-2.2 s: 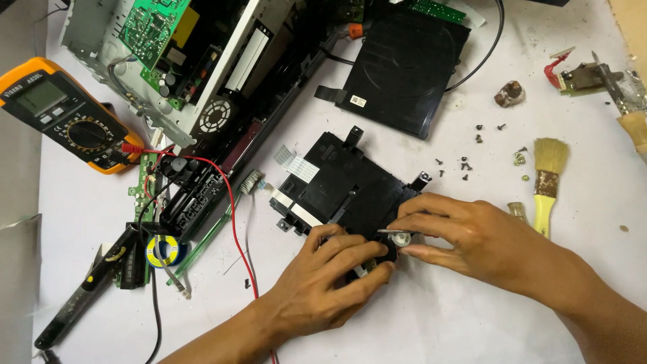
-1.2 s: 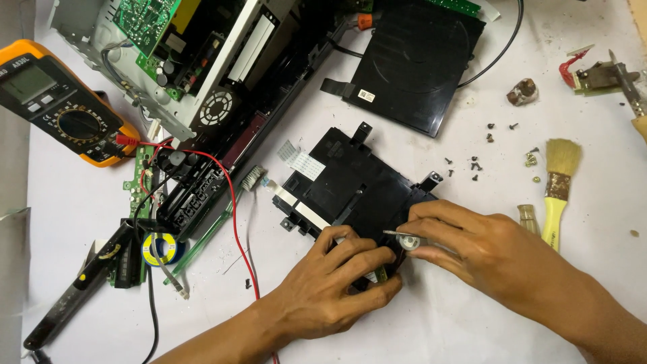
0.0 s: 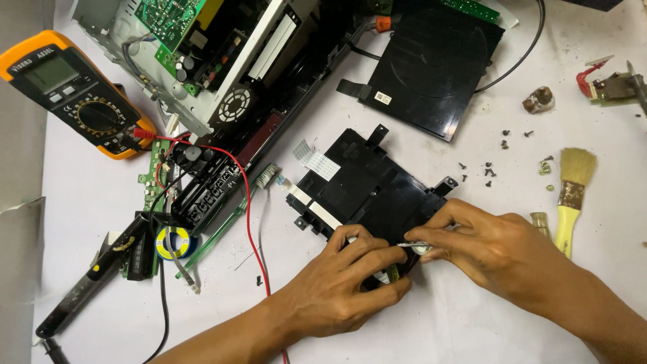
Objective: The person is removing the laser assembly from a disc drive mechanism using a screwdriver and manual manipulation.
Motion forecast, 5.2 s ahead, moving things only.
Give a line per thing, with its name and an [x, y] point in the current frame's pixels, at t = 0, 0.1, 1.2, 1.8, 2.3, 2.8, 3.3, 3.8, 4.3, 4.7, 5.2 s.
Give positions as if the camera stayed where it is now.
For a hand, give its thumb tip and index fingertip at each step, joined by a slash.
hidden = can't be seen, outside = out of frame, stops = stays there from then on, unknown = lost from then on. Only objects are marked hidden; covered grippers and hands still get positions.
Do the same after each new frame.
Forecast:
black disc drive mechanism: [372, 204] [372, 203] [367, 203] [370, 201] [350, 189] [344, 189] [342, 187] [340, 187] [343, 184] stops
small round silver motor: [422, 248] [421, 248] [419, 246] [418, 245] [393, 234] [390, 227] stops
small green circuit board: [392, 273] [392, 274] [385, 266] [386, 268] [358, 242] [347, 239] [348, 244] [344, 238] [345, 233] [346, 237] [349, 240]
screwdriver shaft with red collar: [420, 244] [419, 245] [436, 246] [434, 240] [418, 234] [429, 232] [426, 235] [427, 235] [431, 234] [422, 239] [411, 246]
left hand: [394, 276]/[406, 281] [393, 276]/[405, 282] [396, 276]/[399, 273] [398, 273]/[394, 277] [367, 265]/[366, 259] [354, 253]/[356, 257] [359, 258]/[359, 259] [354, 252]/[352, 252] [355, 244]/[348, 247] [358, 252]/[352, 253] [354, 253]/[365, 250]
right hand: [430, 252]/[410, 231] [429, 252]/[409, 231] [431, 250]/[406, 227] [428, 249]/[410, 231] [398, 243]/[390, 219] [400, 235]/[389, 213] [399, 233]/[387, 215] [396, 238]/[390, 216] [398, 237]/[393, 218] stops

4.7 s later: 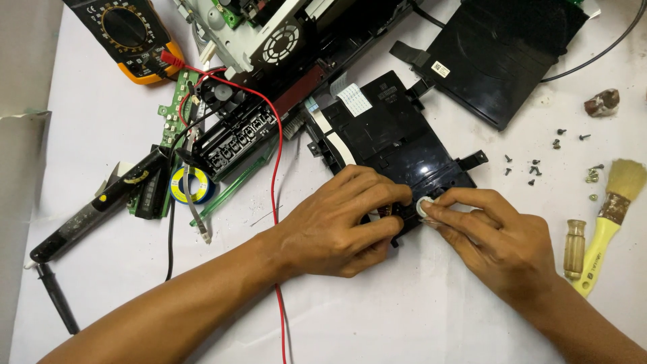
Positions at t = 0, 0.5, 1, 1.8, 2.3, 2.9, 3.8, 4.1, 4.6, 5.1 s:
small green circuit board: [385, 210] [389, 213] [388, 224] [389, 229] [397, 225] [406, 220] [415, 209] [415, 208] [413, 207] [404, 209]
screwdriver shaft with red collar: [460, 227] [446, 232] [422, 247] [456, 248] [458, 252] [465, 229] [460, 219] [446, 241] [474, 237] [429, 242]
left hand: [394, 228]/[390, 229] [392, 229]/[406, 227] [387, 238]/[403, 239] [390, 244]/[393, 245] [395, 251]/[386, 251] [393, 228]/[403, 227] [400, 228]/[408, 222] [406, 229]/[410, 222] [410, 231]/[409, 215] [365, 213]/[385, 195]
right hand: [430, 221]/[427, 208] [433, 225]/[432, 203] [421, 231]/[417, 227] [420, 241]/[413, 234] [425, 241]/[411, 236] [456, 212]/[449, 203] [451, 212]/[445, 197] [446, 222]/[434, 214] [431, 224]/[425, 218] [435, 225]/[419, 217]

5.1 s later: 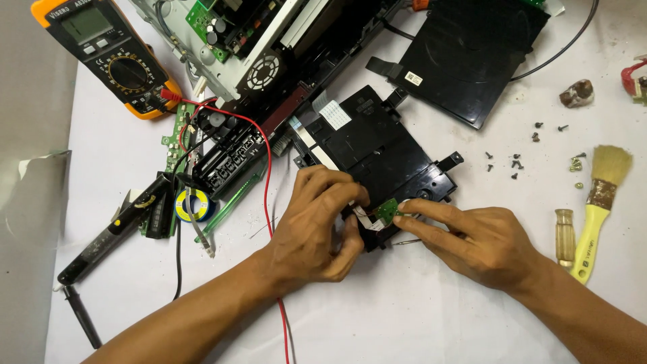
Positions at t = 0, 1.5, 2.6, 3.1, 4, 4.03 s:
screwdriver shaft with red collar: [412, 241] [462, 206] [437, 219] [440, 217] [480, 200] [492, 194]
left hand: [348, 218]/[361, 199] [381, 227]/[379, 227] [382, 228]/[385, 221] [391, 224]/[388, 218] [390, 221]/[380, 226] [391, 221]/[380, 226]
right hand: [418, 224]/[400, 218] [419, 207]/[425, 183] [399, 221]/[402, 203] [400, 220]/[405, 202] [435, 202]/[435, 182] [439, 192]/[442, 170]

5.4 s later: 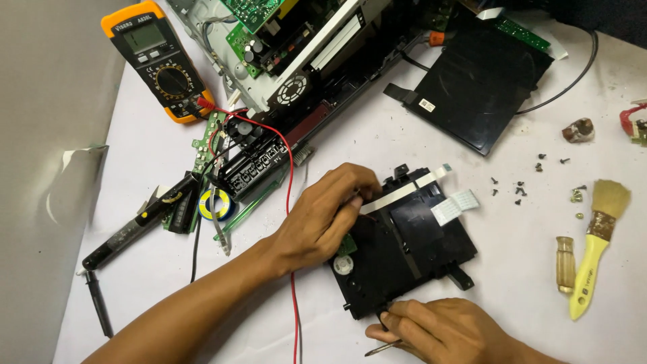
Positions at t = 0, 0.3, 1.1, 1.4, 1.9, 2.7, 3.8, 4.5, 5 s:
black disc drive mechanism: [402, 243] [410, 221] [404, 218] stops
small green circuit board: [347, 246] [347, 246] [351, 204] [347, 201] [351, 189] [356, 198] [358, 201] stops
screwdriver shaft with red collar: [386, 347] [387, 305] [389, 212] hidden hidden [371, 220] [378, 210] [395, 218] [407, 225]
left hand: [356, 197]/[376, 197] [348, 146]/[360, 129] [337, 227]/[343, 203] [328, 228]/[342, 203] [325, 225]/[340, 207] [326, 227]/[343, 204] [325, 223]/[346, 203] [325, 228]/[349, 204] [322, 222]/[352, 203]
right hand: [371, 333]/[390, 320] [361, 303]/[383, 286] [371, 229]/[374, 205] [366, 213]/[363, 200] [375, 189]/[373, 176] [382, 212]/[363, 200] [378, 213]/[369, 198] [372, 214]/[366, 202] [381, 219]/[368, 208]

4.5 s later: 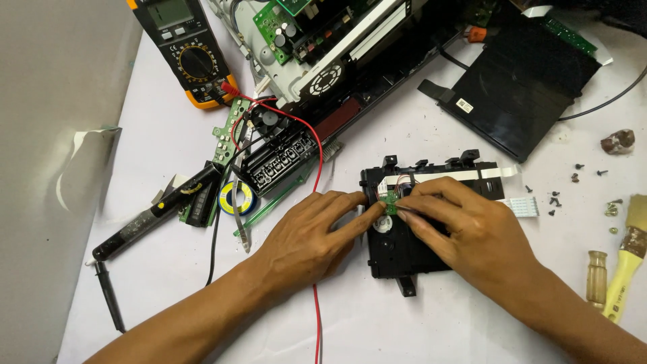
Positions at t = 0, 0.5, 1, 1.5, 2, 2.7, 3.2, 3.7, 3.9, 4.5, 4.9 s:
screwdriver shaft with red collar: [429, 222] [442, 229] [442, 213] [507, 223] [428, 325] [366, 230] [403, 268] [389, 285] [420, 262] [505, 202] [494, 206]
translucent amber screwdriver handle: [596, 278] [596, 278] [596, 278] [596, 278] [596, 278] [598, 274] [482, 276] [422, 290] [433, 298] [567, 215] [556, 216]
left hand: [352, 227]/[382, 205] [350, 221]/[386, 204] [327, 202]/[351, 181] [296, 246]/[268, 254] [406, 327]/[413, 319] [344, 213]/[355, 215] [373, 273]/[419, 253] [402, 300]/[403, 250] [392, 302]/[420, 282] [299, 243]/[295, 243] [320, 255]/[315, 253]
right hand: [405, 216]/[399, 203] [412, 222]/[401, 209] [443, 228]/[428, 198] [520, 235]/[496, 204] [418, 349]/[438, 322] [598, 242]/[586, 237] [455, 293]/[454, 267] [426, 311]/[421, 294] [411, 313]/[417, 290] [526, 209]/[549, 195] [514, 212]/[529, 198]

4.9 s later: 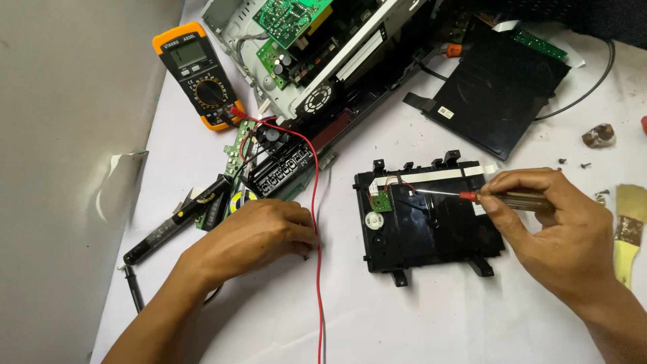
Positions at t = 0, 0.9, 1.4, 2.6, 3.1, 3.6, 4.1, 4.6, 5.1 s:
screwdriver shaft with red collar: [467, 196] [450, 219] [446, 215] [445, 216] [430, 204] [405, 192] [395, 193] stops
translucent amber screwdriver handle: [521, 200] [501, 210] [497, 205] [493, 206] [472, 199] [441, 177] [427, 181] [428, 182] [423, 185]
left hand: [315, 250]/[311, 249] [360, 231]/[368, 223] [379, 204]/[382, 192] [379, 206]/[382, 198] [373, 204]/[381, 201] [369, 205]/[369, 197] [370, 205]/[366, 191] [369, 204]/[367, 190] [369, 206]/[369, 196]
right hand: [485, 201]/[496, 187] [475, 225]/[512, 187] [470, 219]/[502, 178] [466, 219]/[495, 175] [448, 211]/[476, 168] [416, 191]/[433, 148] [403, 198]/[412, 154] [405, 195]/[416, 152] [402, 200]/[411, 158]

